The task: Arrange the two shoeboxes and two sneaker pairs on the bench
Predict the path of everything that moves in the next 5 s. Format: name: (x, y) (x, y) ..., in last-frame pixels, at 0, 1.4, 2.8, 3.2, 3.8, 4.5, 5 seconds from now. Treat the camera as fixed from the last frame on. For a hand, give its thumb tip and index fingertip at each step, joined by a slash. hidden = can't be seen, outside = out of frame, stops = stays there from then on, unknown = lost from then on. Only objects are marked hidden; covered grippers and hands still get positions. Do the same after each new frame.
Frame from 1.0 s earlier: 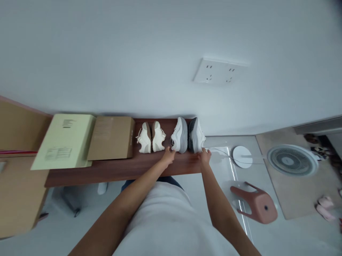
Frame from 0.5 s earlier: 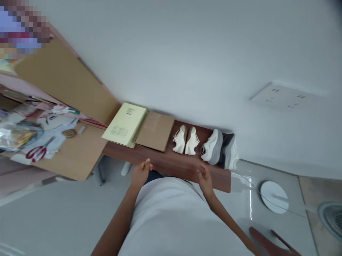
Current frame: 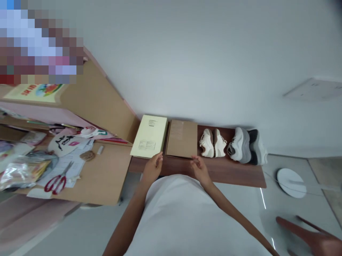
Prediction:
pale yellow shoebox: (150, 136) (152, 137) (143, 132) (147, 134) (153, 134) (147, 134) (152, 136)
left hand: (161, 160)/(163, 153) (141, 140)/(142, 140) (136, 143)/(138, 138) (142, 145)/(142, 138) unknown

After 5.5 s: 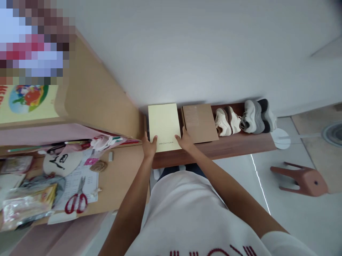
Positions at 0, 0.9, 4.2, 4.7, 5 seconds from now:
left hand: (157, 135)/(147, 129) (191, 125)/(187, 126) (193, 127)/(183, 123) (235, 130)/(228, 122) (225, 133)/(218, 126)
right hand: (175, 134)/(182, 125) (207, 125)/(212, 119) (211, 123)/(210, 118) (242, 125)/(240, 122) (235, 130)/(233, 125)

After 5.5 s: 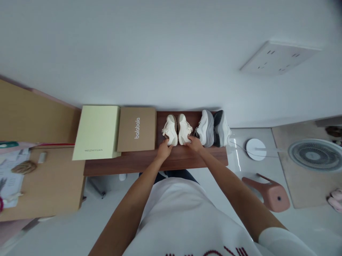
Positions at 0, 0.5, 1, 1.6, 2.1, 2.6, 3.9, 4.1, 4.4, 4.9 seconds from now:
white sneaker with grey sole: (206, 129) (206, 129) (206, 129) (206, 129) (206, 129) (204, 128) (200, 126) (198, 125) (199, 124) (201, 124)
white sneaker with dark sole: (222, 129) (222, 129) (222, 129) (222, 129) (222, 129) (219, 129) (217, 125) stops
left hand: (172, 146)/(171, 142) (171, 140)/(171, 134) (169, 139)/(170, 138) (180, 136)/(179, 131) (197, 142)/(198, 138) (199, 146)/(196, 142) (203, 144)/(202, 142) (203, 143)/(202, 142) (203, 141)/(203, 141) (207, 143)/(206, 141)
right hand: (185, 144)/(186, 142) (181, 140)/(183, 137) (177, 139)/(178, 137) (188, 134)/(188, 132) (228, 140)/(228, 138) (222, 146)/(226, 140) (219, 143)/(219, 141) (218, 142)/(217, 141) stops

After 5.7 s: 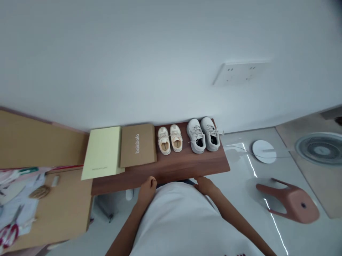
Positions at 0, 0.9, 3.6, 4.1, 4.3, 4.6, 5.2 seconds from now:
small cream sneaker: (164, 141) (163, 142) (171, 144) stops
small cream sneaker: (176, 138) (177, 139) (183, 142) stops
white sneaker with dark sole: (211, 134) (211, 134) hidden (217, 137) stops
left hand: (153, 181)/(156, 184) (161, 168)/(165, 158) (190, 159)/(191, 156) (127, 160)/(124, 156) (129, 157)/(130, 156) (123, 156)/(127, 152) (130, 169)/(130, 161)
right hand: (195, 185)/(193, 179) (170, 153)/(168, 148) unknown

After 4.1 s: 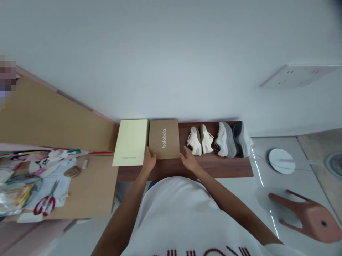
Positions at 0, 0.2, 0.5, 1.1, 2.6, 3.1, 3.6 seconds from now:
brown cardboard shoebox: (164, 139) (165, 138) (169, 138) (165, 141) (173, 142) stops
left hand: (154, 152)/(150, 148) (155, 149)/(155, 148) (151, 148)/(153, 144) (160, 162)/(158, 153) (160, 160)/(160, 155) (117, 153)/(116, 149) (115, 150)/(127, 151)

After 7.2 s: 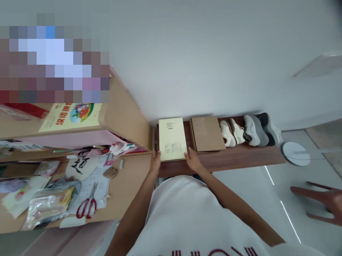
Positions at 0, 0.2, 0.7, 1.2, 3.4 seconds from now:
left hand: (159, 151)/(155, 148) (160, 150)/(157, 147) (162, 168)/(162, 176) (151, 160)/(153, 161) (165, 146)/(165, 146)
right hand: (185, 152)/(187, 148) (187, 152)/(187, 148) (191, 166)/(193, 173) (191, 165)/(190, 162) (179, 143)/(181, 142)

